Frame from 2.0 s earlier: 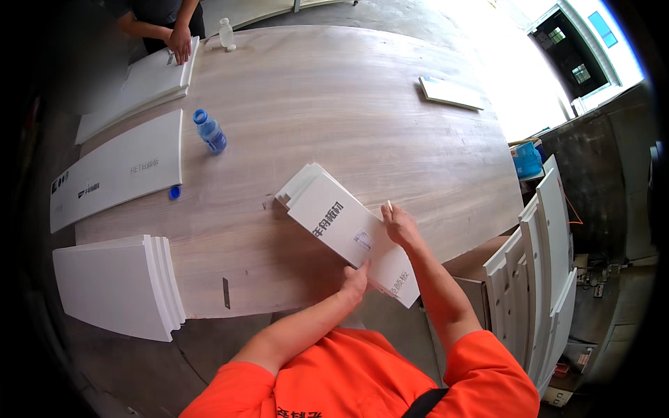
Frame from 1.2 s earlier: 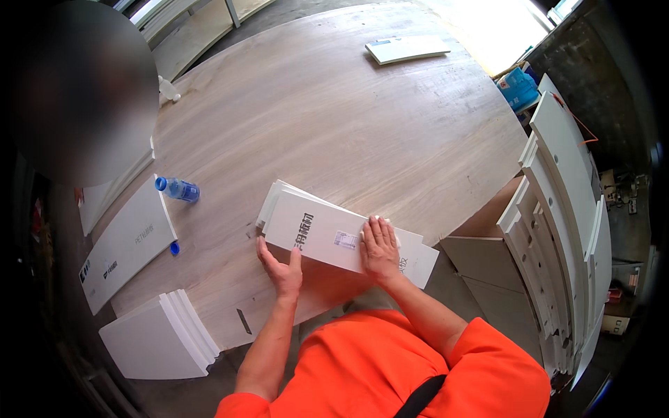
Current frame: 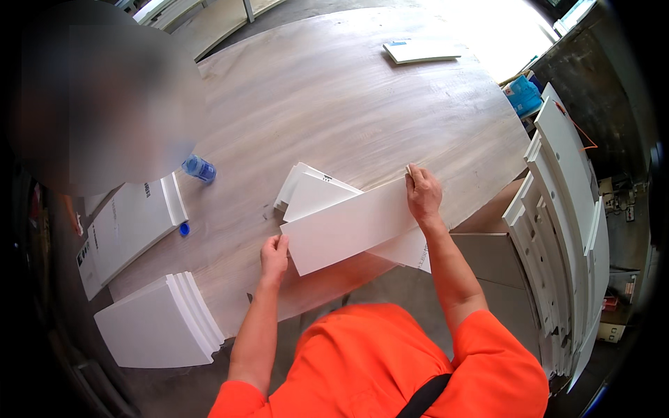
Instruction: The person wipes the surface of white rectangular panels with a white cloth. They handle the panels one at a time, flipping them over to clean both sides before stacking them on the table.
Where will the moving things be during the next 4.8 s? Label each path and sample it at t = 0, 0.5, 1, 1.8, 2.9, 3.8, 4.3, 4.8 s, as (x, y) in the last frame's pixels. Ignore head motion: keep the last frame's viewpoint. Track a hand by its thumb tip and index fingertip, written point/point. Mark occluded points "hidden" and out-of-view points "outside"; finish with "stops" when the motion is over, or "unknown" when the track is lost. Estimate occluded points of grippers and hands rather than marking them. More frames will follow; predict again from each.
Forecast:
white rectangular panel with black lettering near one end: (350, 226) (361, 223) (359, 222) (350, 224) (370, 228) (374, 230) (366, 238) (364, 236)
small white cloth: (410, 170) (324, 251) (348, 244) (417, 191) (326, 260) (448, 214) (441, 210) (308, 237)
left hand: (286, 232)/(292, 239) (259, 246)/(301, 243) (296, 251)/(301, 250) (298, 258)/(301, 261) (276, 242)/(319, 246) (312, 253)/(316, 248) (305, 265)/(307, 254) (271, 267)/(309, 253)
right hand: (409, 179)/(412, 171) (311, 277)/(311, 247) (330, 266)/(340, 232) (405, 194)/(421, 185) (316, 296)/(308, 263) (440, 210)/(439, 213) (435, 210)/(436, 202) (304, 283)/(292, 255)

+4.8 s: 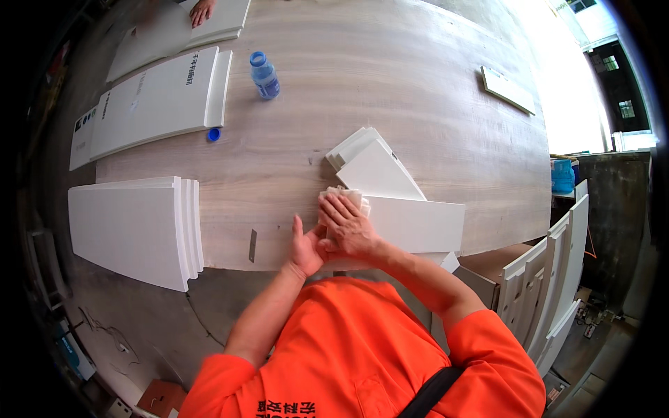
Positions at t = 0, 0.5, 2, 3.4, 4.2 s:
white rectangular panel with black lettering near one end: (395, 225) (400, 223) (386, 218) (276, 201) (276, 201)
white rectangular panel with black lettering in the middle: (385, 183) (385, 183) (385, 183) (385, 183) (403, 213)
small white cloth: (346, 202) (352, 196) (447, 220) (409, 223) (446, 248)
left hand: (293, 215)/(335, 217) (287, 220)/(335, 225) (322, 224)/(328, 221) (330, 193)/(321, 177) (337, 176)/(329, 162)
right hand: (322, 246)/(321, 212) (321, 235)/(331, 195) (420, 237)/(448, 213) (390, 240)/(405, 219) (433, 253)/(448, 247)

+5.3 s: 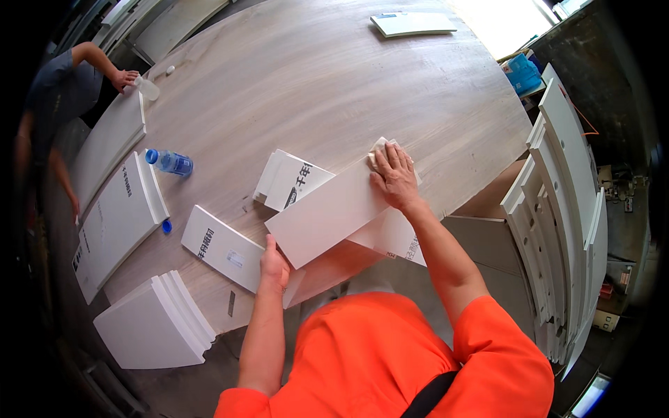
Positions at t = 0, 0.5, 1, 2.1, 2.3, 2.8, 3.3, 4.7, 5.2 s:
white rectangular panel with black lettering in the middle: (340, 206) (327, 203) (333, 205) (356, 197) (355, 195) (317, 211) (302, 221) (292, 227) (301, 223)
small white cloth: (389, 157) (296, 253) (360, 200) (386, 154) (328, 208) (201, 165) (160, 159) (246, 166) (353, 208)
open blue plastic bottle: (170, 162) (170, 162) (170, 162) (170, 162) (170, 162) (170, 162) (175, 170) (204, 153) (204, 153)
left hand: (266, 232)/(287, 229) (248, 238)/(291, 227) (272, 233)/(293, 230) (286, 240)/(289, 239) (286, 239)/(289, 239) (301, 239)/(308, 239) (312, 238)/(320, 238) (272, 241)/(307, 236) (251, 248)/(299, 242)
right hand: (370, 173)/(381, 149) (300, 283)/(289, 254) (339, 234)/(352, 199) (343, 185)/(375, 153) (320, 227)/(328, 198) (213, 167)/(202, 158) (160, 165)/(164, 155) (246, 176)/(245, 168) (341, 231)/(351, 197)

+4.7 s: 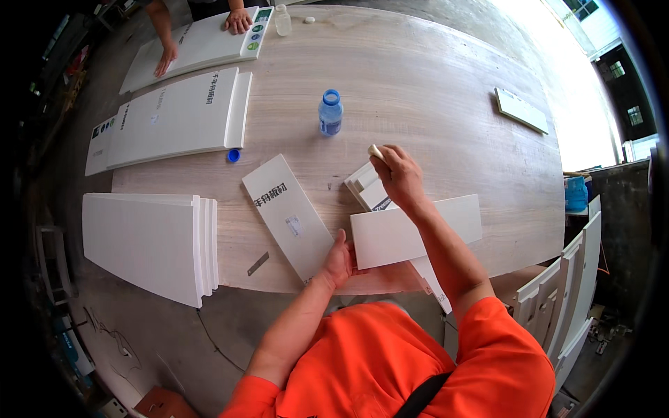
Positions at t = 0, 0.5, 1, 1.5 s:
small white cloth: (376, 153) (425, 238) (472, 216) (467, 203)
left hand: (342, 228)/(370, 240) (320, 223)/(363, 241) (359, 244)/(358, 251) (361, 238)/(359, 247)
right hand: (371, 161)/(372, 153) (405, 251)/(427, 229) (448, 218)/(472, 206) (466, 195)/(470, 198)

